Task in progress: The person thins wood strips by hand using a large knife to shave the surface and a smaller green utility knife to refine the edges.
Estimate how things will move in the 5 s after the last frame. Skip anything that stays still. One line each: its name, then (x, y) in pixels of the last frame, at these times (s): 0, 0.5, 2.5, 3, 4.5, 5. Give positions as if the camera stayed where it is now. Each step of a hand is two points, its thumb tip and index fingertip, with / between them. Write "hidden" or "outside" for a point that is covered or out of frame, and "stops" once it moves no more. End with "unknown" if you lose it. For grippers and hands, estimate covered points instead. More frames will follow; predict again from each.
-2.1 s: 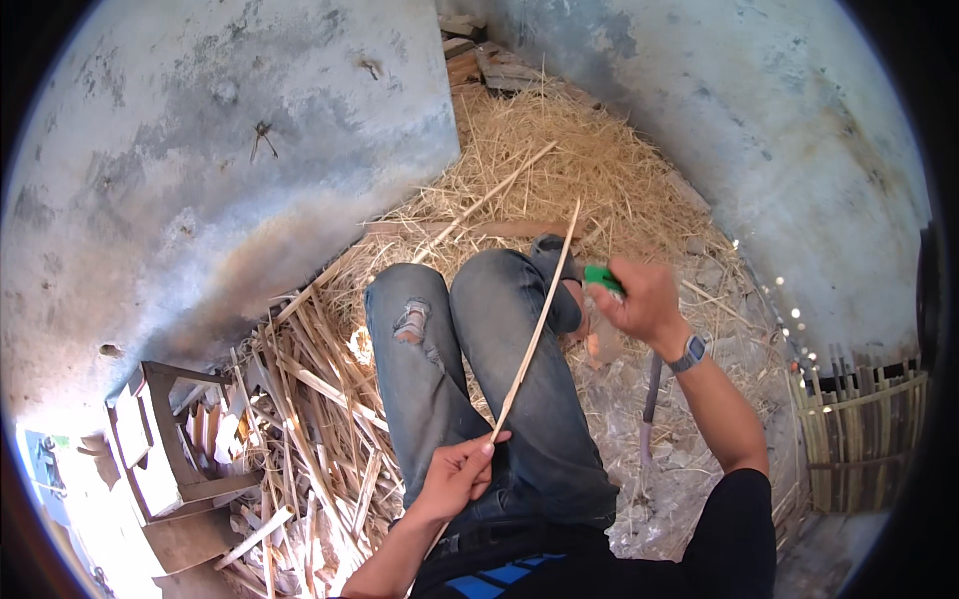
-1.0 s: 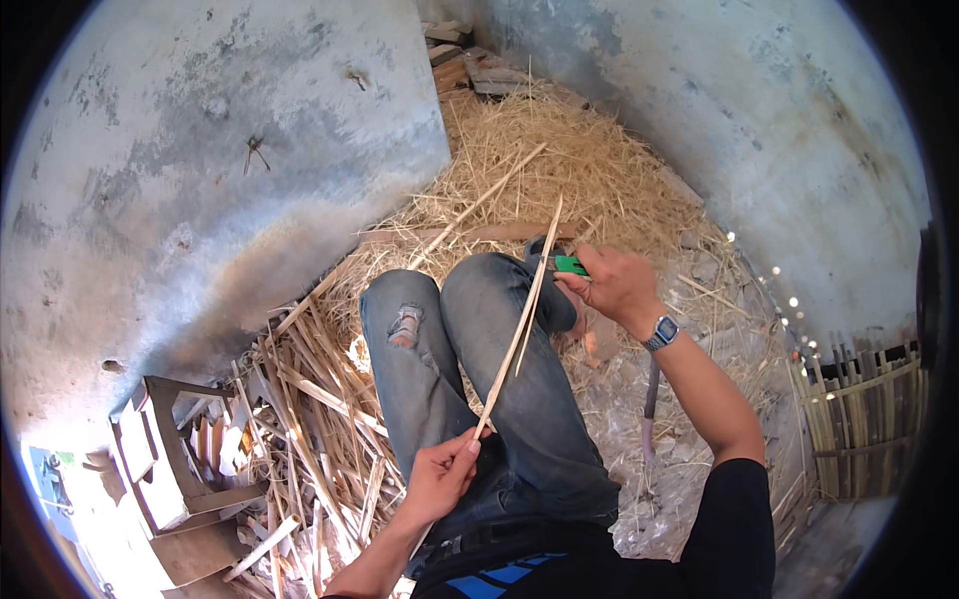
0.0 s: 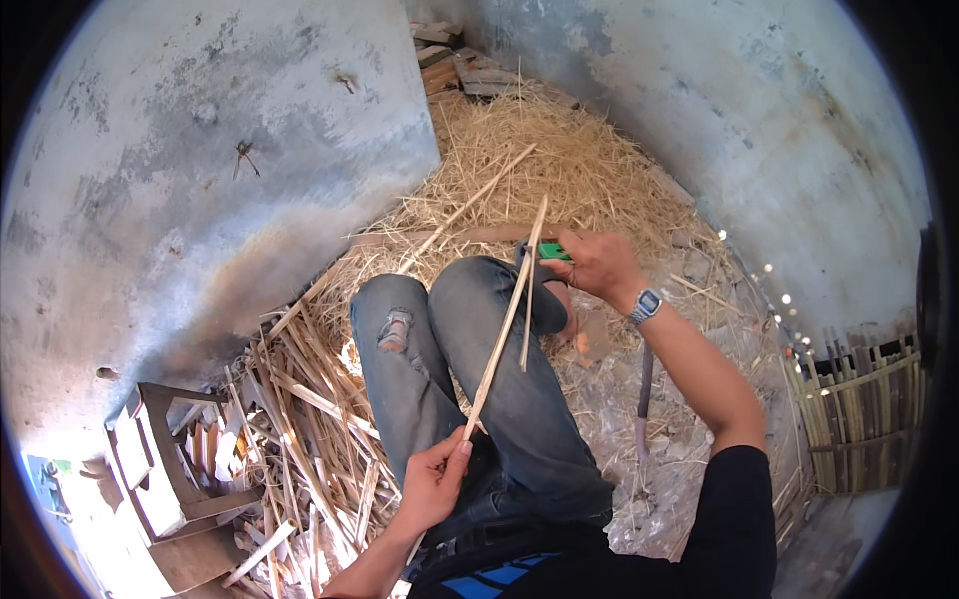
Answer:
long pale wood strip: (484, 389) (483, 390) (386, 245) (403, 224) (391, 239) (373, 249)
green utility knife: (556, 252) (542, 276) (597, 396) stops
large machete-like knife: (646, 382) hidden (857, 285) (471, 305) (496, 250) (514, 264)
left hand: (466, 445)/(475, 428) (468, 448)/(478, 435) (391, 243)/(402, 246) (414, 228)/(419, 233) (394, 234)/(399, 243) (391, 249)/(390, 260)
right hand: (542, 263)/(557, 238) (537, 262)/(552, 298) (820, 309)/(814, 311) (483, 334)/(489, 358) (499, 300)/(488, 325) (515, 302)/(509, 329)

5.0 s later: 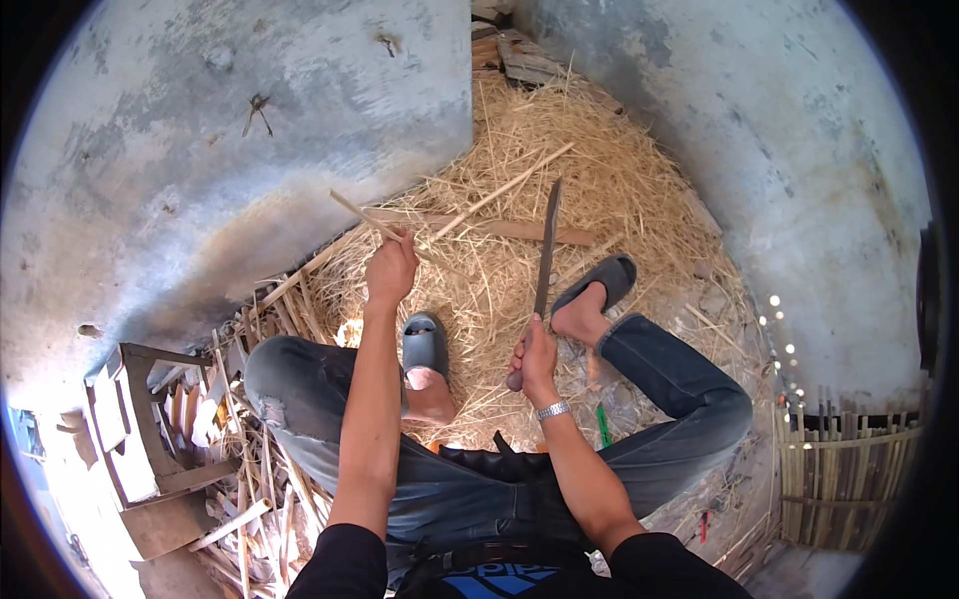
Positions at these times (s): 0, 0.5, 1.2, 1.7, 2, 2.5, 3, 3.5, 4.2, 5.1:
long pale wood strip: (390, 234) (427, 234) (440, 226) (438, 223) (440, 224) (424, 222) (442, 227) (454, 225) (454, 224) (437, 216)
large machete-like knife: (544, 277) (494, 288) (483, 309) (556, 247) (511, 271) (508, 300) (492, 307) (489, 317) (502, 291) (495, 321)
left hand: (410, 237)/(407, 247) (436, 240)/(433, 237) (448, 233)/(444, 232) (447, 229)/(441, 226) (446, 230)/(440, 229) (434, 229)/(425, 232) (446, 239)/(439, 238) (459, 227)/(450, 228) (462, 231)/(453, 234) (445, 225)/(438, 225)
right hand: (537, 316)/(526, 344) (496, 333)/(496, 359) (502, 348)/(502, 375) (522, 315)/(504, 344) (516, 313)/(508, 346) (513, 331)/(506, 362) (498, 341)/(495, 374) (497, 341)/(495, 368) (503, 325)/(495, 356) (485, 350)/(488, 360)

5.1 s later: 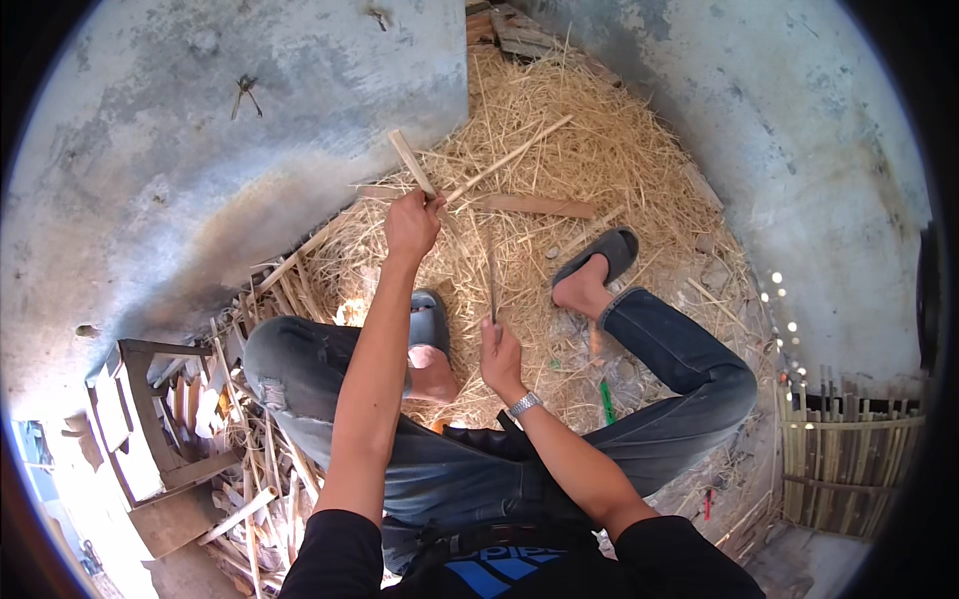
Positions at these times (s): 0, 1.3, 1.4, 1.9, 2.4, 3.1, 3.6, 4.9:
long pale wood strip: (430, 192) (375, 298) (395, 337) (353, 374) (369, 418) (343, 336) (324, 259) (519, 353)
green utility knife: (607, 400) hidden hidden (624, 400) (634, 388) (636, 390) (656, 350) (586, 325)
large machete-like knife: (493, 297) (747, 447) (734, 438) (660, 389) stops
left hand: (438, 200)/(431, 201) (241, 372)/(253, 358) (272, 405)/(286, 395) (340, 477)/(341, 467) (345, 382)/(332, 377) (383, 376)/(373, 379) (340, 350)/(349, 354) (453, 426)/(430, 404)
right hand: (483, 326)/(487, 336) (770, 383)/(762, 394) (724, 386)/(724, 397) (607, 414)/(626, 414) (611, 415)/(632, 411) (630, 400)/(638, 389) (652, 364)/(650, 366) (586, 347)/(595, 351)

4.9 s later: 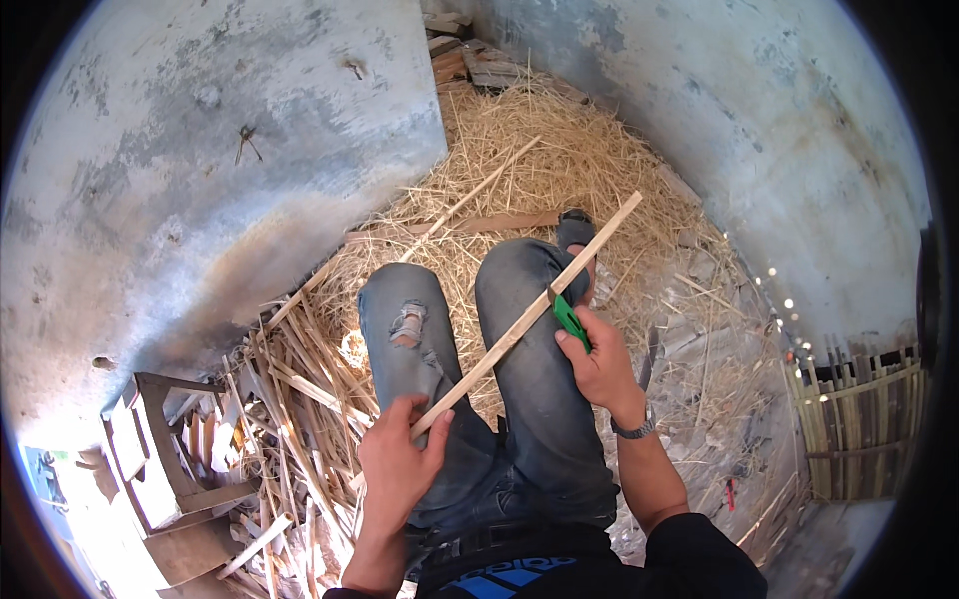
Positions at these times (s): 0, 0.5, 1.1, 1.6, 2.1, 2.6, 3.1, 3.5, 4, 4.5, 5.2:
long pale wood strip: (502, 346) (504, 341) (493, 347) (493, 363) (498, 355) (479, 403) (476, 356) stops
green utility knife: (571, 322) (548, 342) (543, 328) (657, 225) (544, 341) (531, 314) (517, 283) (510, 291) (486, 310) (504, 314) (527, 316)
left hand: (445, 415)/(423, 397) (484, 370)/(484, 358) (480, 366)/(482, 363) (473, 402)/(478, 397) (487, 381)/(486, 379) (449, 451)/(459, 449) (455, 395)/(463, 396) (460, 401)/(463, 399) (462, 398)/(465, 396) (456, 393)/(472, 398) (455, 388)/(471, 402)
right hand: (561, 331)/(573, 337) (536, 346)/(560, 360) (529, 338)/(566, 336) (655, 233)/(651, 235) (531, 352)/(565, 352) (693, 201)/(693, 221) (503, 295)/(535, 291) (503, 302)/(530, 293) (499, 316)/(516, 303) (499, 331)/(529, 320) (514, 330)/(555, 324)

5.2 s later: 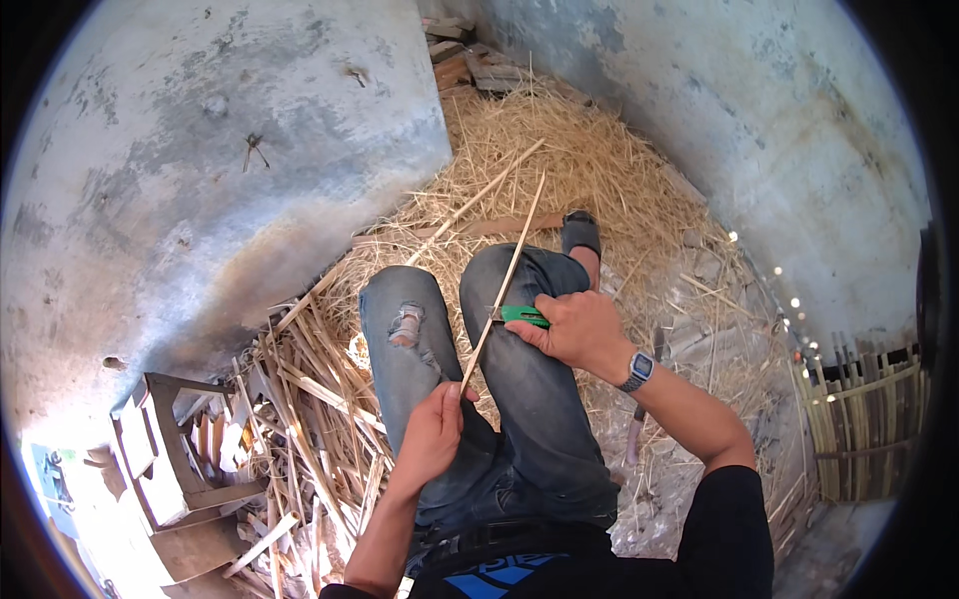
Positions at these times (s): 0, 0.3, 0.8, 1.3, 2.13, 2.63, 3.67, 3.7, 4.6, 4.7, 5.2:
long pale wood strip: (477, 353) (479, 352) (477, 347) (474, 359) (474, 375) (487, 375) (491, 359) (492, 359) (483, 375) stops
green utility knife: (526, 316) (527, 327) (526, 308) (557, 274) (600, 200) (580, 217) (529, 344) (529, 341) (543, 315) (543, 311) (562, 241)
left hand: (455, 387)/(471, 401) (460, 386)/(475, 401) (457, 383)/(474, 399) (453, 393)/(466, 406) (451, 411)/(461, 427) (461, 415)/(467, 426) (469, 400)/(473, 408) (468, 401)/(472, 408) (465, 416)/(462, 427) stops
right hand: (513, 330)/(555, 324) (516, 342)/(559, 331) (513, 326)/(555, 318) (543, 283)/(566, 291) (601, 202)/(615, 215) (556, 221)/(561, 236) (521, 356)/(558, 353) (521, 356)/(558, 352) (533, 329)/(568, 325) (533, 324)/(572, 321) (548, 249)/(577, 251)

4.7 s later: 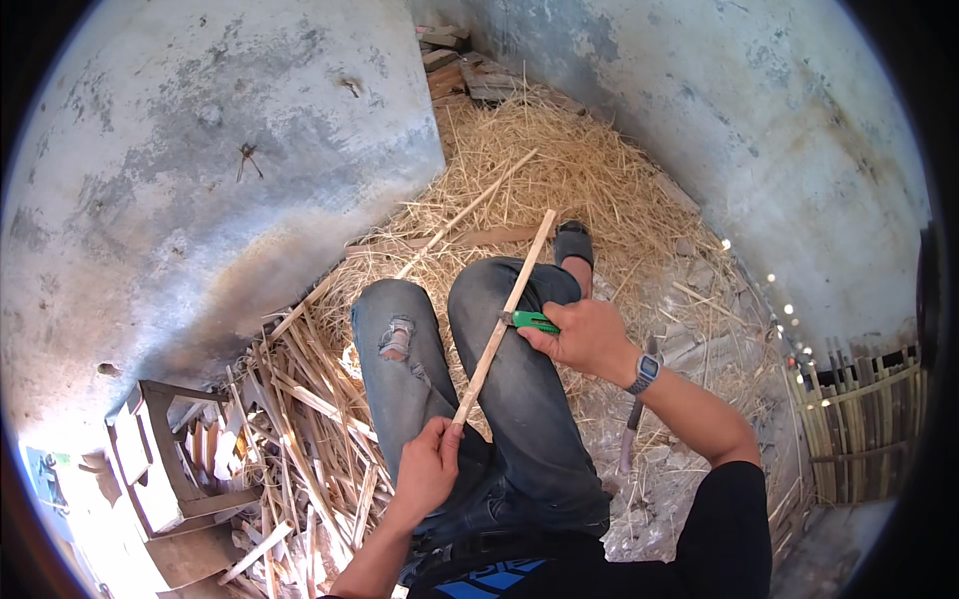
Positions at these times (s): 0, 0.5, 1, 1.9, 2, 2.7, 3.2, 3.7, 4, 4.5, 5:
long pale wood strip: (475, 386) (471, 389) (471, 409) (474, 402) (474, 398) (470, 418) (453, 445) (461, 433) (459, 432) (470, 446) (465, 444)
green utility knife: (535, 322) (554, 252) (639, 177) (541, 324) (538, 318) (559, 297) (689, 192) (547, 328) (542, 323) (636, 210) (586, 252)
left hand: (457, 426)/(455, 439) (456, 427)/(457, 441) (450, 462)/(450, 475) (454, 449)/(453, 457) (455, 447)/(454, 455) (448, 464)/(446, 475) (430, 489)/(429, 496) (442, 479)/(439, 490) (443, 480)/(439, 489) (449, 500)/(448, 510) (443, 493)/(442, 499)
right hand: (525, 336)/(564, 332) (540, 260)/(569, 262) (625, 178)/(638, 196) (529, 338)/(570, 336) (527, 335)/(569, 327) (548, 303)/(580, 312) (676, 185)/(682, 202) (537, 338)/(567, 341) (531, 336)/(566, 330) (623, 205)/(631, 223) (562, 260)/(584, 277)

